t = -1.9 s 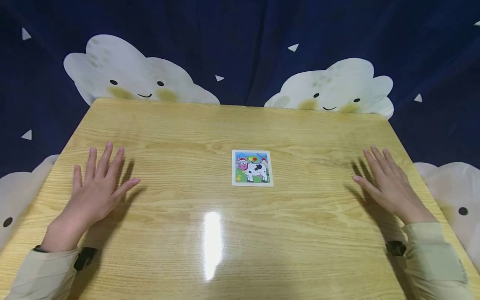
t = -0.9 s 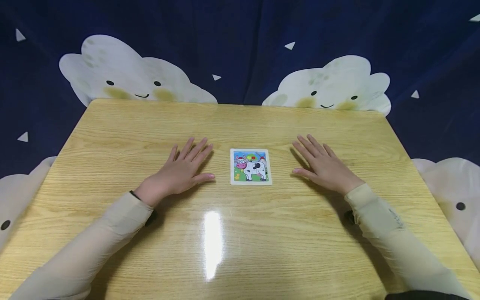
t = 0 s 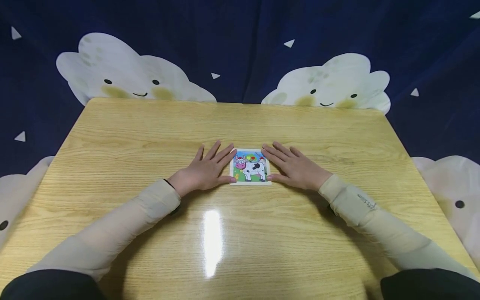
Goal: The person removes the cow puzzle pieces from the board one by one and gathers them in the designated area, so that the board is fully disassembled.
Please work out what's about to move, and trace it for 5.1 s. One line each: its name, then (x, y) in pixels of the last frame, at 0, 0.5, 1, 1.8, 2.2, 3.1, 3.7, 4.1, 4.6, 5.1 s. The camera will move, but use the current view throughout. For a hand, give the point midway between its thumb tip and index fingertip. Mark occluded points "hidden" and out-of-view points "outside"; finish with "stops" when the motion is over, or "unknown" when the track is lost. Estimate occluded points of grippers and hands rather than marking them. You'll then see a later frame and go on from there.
white square cow puzzle board: (251, 167) (250, 177) (251, 189) (251, 198) stops
blue puzzle piece with cow's red hat: (240, 156) (240, 156) (240, 156) (240, 156) (240, 156) (240, 156) (240, 185) (239, 185) (238, 185) (248, 171)
left hand: (239, 164) (237, 175) (237, 187) (237, 196) (239, 199) unknown

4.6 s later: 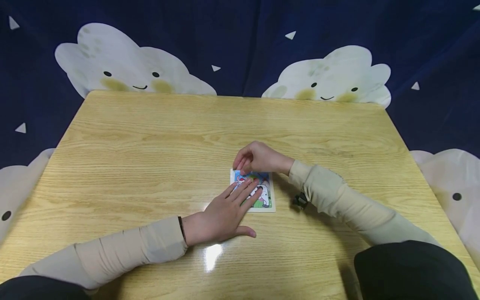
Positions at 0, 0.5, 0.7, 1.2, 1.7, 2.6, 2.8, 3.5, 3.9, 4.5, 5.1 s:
blue puzzle piece with cow's red hat: (240, 177) (250, 164) (267, 163) (296, 166) (302, 166) stops
blue puzzle piece with colorful balloons: (252, 177) (252, 177) (252, 177) (252, 177) (252, 177) (252, 177) (252, 177) (253, 178) (253, 178) (253, 178) (275, 169)
right hand: (241, 170) (252, 156) (268, 155) (296, 159) (303, 159) (288, 157) (272, 159) (252, 171) (253, 170) (253, 172) (276, 163)

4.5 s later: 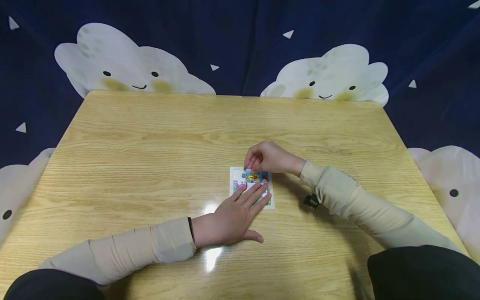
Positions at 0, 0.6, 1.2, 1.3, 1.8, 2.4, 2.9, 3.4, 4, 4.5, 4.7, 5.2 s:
blue puzzle piece with colorful balloons: (252, 176) (274, 166) (313, 165) (317, 166) (326, 165) stops
right hand: (252, 170) (274, 161) (312, 160) (316, 160) (324, 160) (324, 160) (298, 159) (271, 167) (268, 170) stops

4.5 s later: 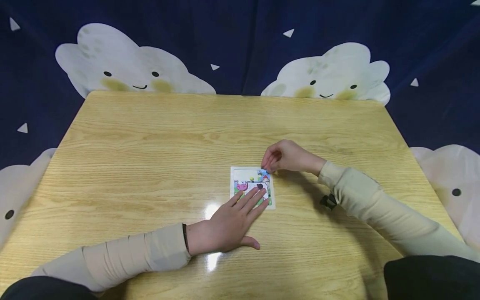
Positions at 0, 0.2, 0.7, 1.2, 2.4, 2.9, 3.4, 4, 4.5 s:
blue corner puzzle piece with windmill: (263, 175) (263, 175) (264, 175) (285, 167) (351, 166) stops
right hand: (269, 168) (268, 169) (268, 171) (289, 163) (352, 162) (354, 163) (347, 152) (278, 161) (248, 177)

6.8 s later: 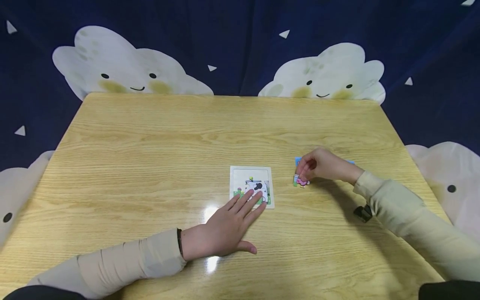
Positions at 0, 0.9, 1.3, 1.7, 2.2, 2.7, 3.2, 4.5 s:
right hand: (302, 177) (305, 179) (303, 176) (276, 176) (254, 175) stops

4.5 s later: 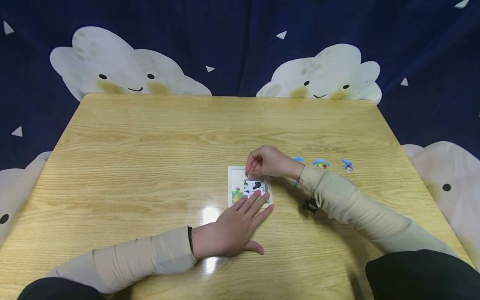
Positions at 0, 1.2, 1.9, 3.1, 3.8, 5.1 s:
white puzzle piece with cow's torso: (250, 185) (300, 179) (324, 186) stops
right hand: (251, 176) (301, 169) (324, 176) (282, 170) (266, 178) (273, 176)

